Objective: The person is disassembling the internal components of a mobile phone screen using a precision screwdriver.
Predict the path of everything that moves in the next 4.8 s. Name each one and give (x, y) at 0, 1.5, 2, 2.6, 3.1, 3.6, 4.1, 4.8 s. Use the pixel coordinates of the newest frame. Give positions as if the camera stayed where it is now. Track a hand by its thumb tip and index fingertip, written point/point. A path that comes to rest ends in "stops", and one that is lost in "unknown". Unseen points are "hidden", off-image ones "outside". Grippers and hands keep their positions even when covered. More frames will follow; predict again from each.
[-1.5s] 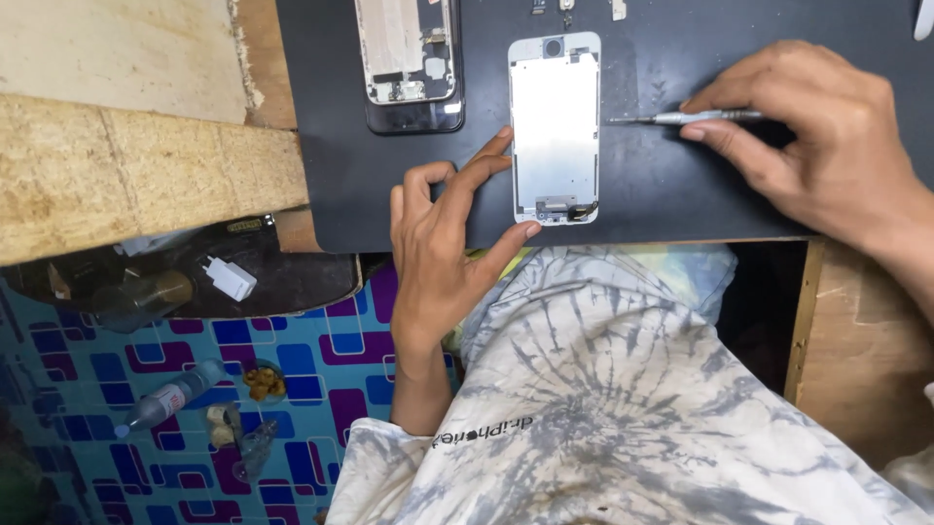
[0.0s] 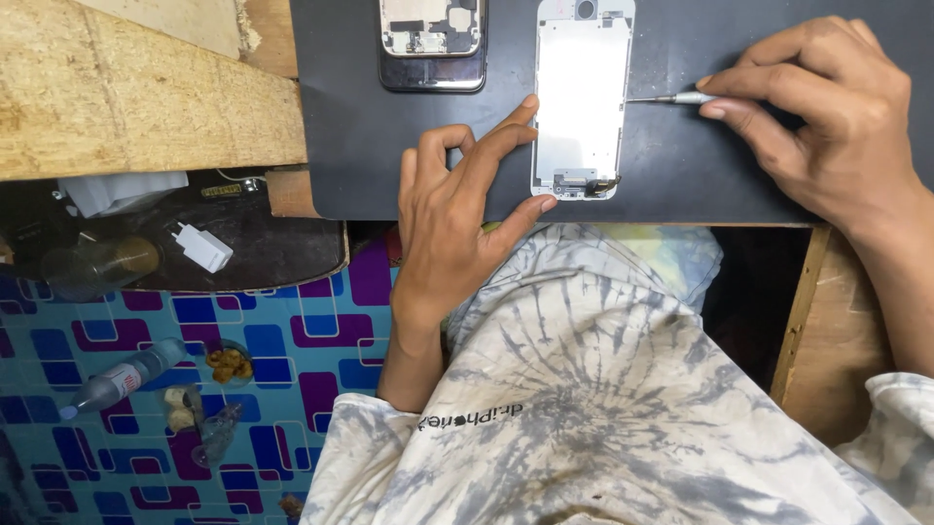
silver precision screwdriver: (708, 99) (716, 100) (714, 99) (714, 99) (713, 99) (718, 99) (806, 9) (769, 14)
right hand: (700, 93)/(709, 86) (697, 94)/(722, 80) (688, 101)/(724, 70) (695, 95)/(725, 77) (695, 89)/(727, 80) (685, 99)/(729, 82) (793, 2)/outside (753, 5)/(769, 7)

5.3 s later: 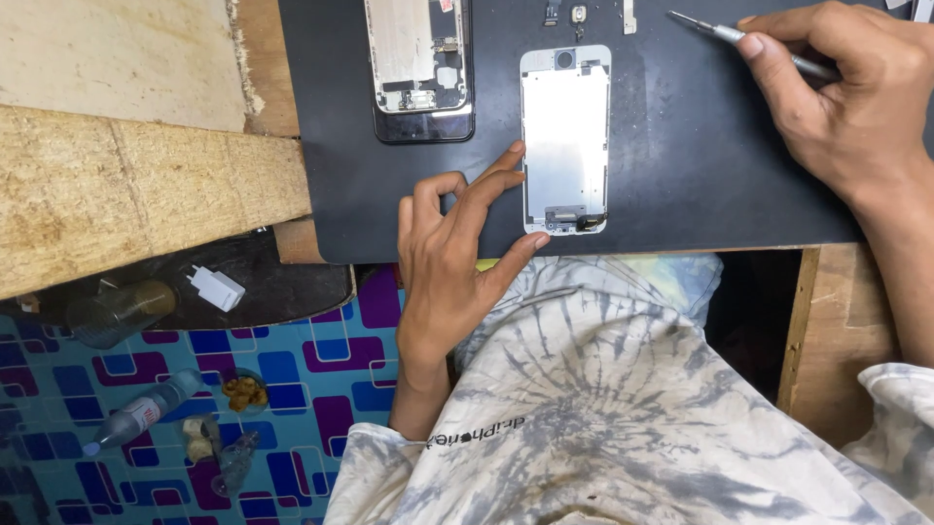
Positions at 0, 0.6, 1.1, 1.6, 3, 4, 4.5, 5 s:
silver precision screwdriver: (749, 41) (750, 42) (751, 41) (730, 114) (675, 210) stops
right hand: (747, 25)/(753, 36) (748, 25)/(751, 36) (750, 22)/(753, 34) (731, 118)/(740, 107) (671, 205)/(685, 196) (674, 203)/(684, 201) (670, 204)/(705, 182) (674, 198)/(699, 191)

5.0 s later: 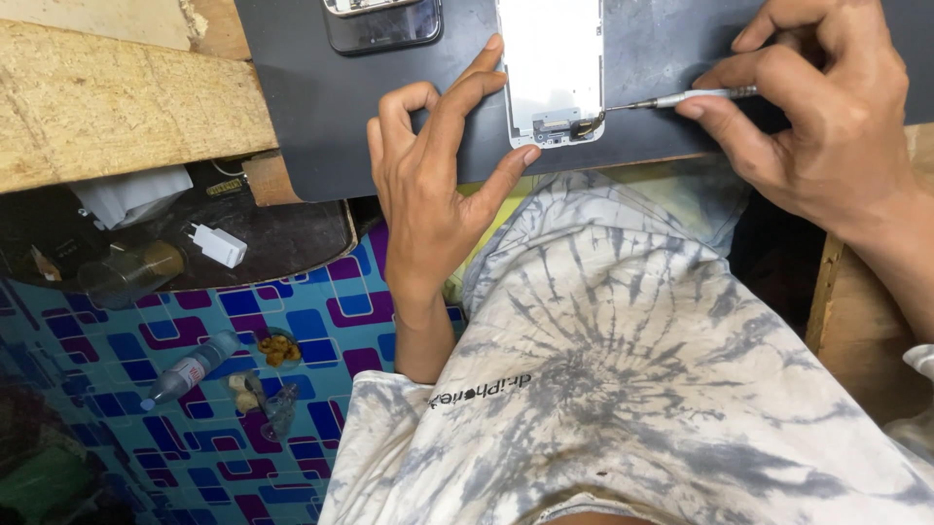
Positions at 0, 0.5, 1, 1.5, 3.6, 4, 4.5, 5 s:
white phone screen assembly with metal backplate: (550, 48) (550, 48) (550, 48) (550, 48) (550, 48) (550, 48) (550, 48) (582, 21)
left hand: (538, 141)/(499, 81) (537, 143)/(501, 82) (539, 143)/(503, 81) (538, 142)/(499, 81) (529, 136)/(495, 74) (527, 134)/(495, 75) (524, 135)/(490, 74) (519, 131)/(487, 75)
right hand: (685, 86)/(715, 75) (678, 98)/(716, 54) (671, 93)/(718, 62) (670, 88)/(708, 70) unknown

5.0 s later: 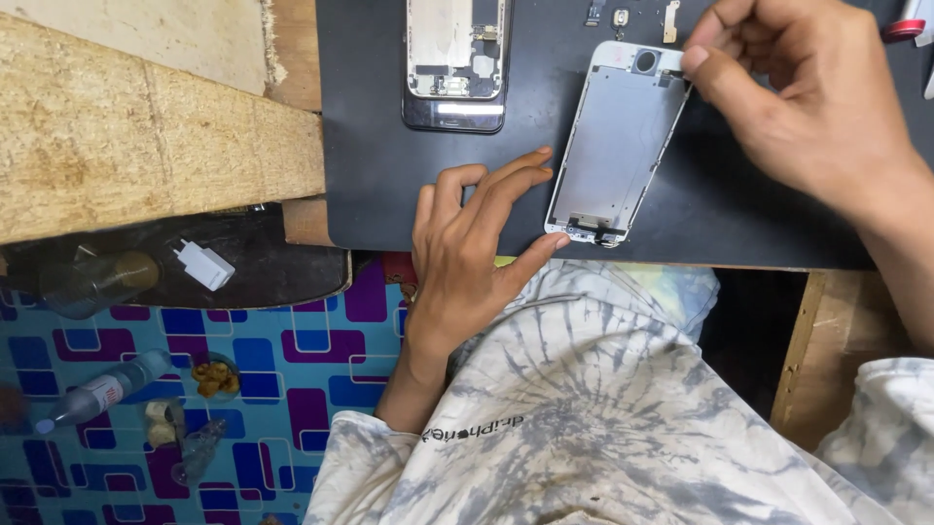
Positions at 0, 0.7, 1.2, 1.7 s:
white phone screen assembly with metal backplate: (619, 144) (669, 149) (655, 125) (655, 125)
right hand: (688, 48)/(695, 66) (765, 129)/(759, 119) (749, 154)/(751, 139) (717, 187)/(741, 71)

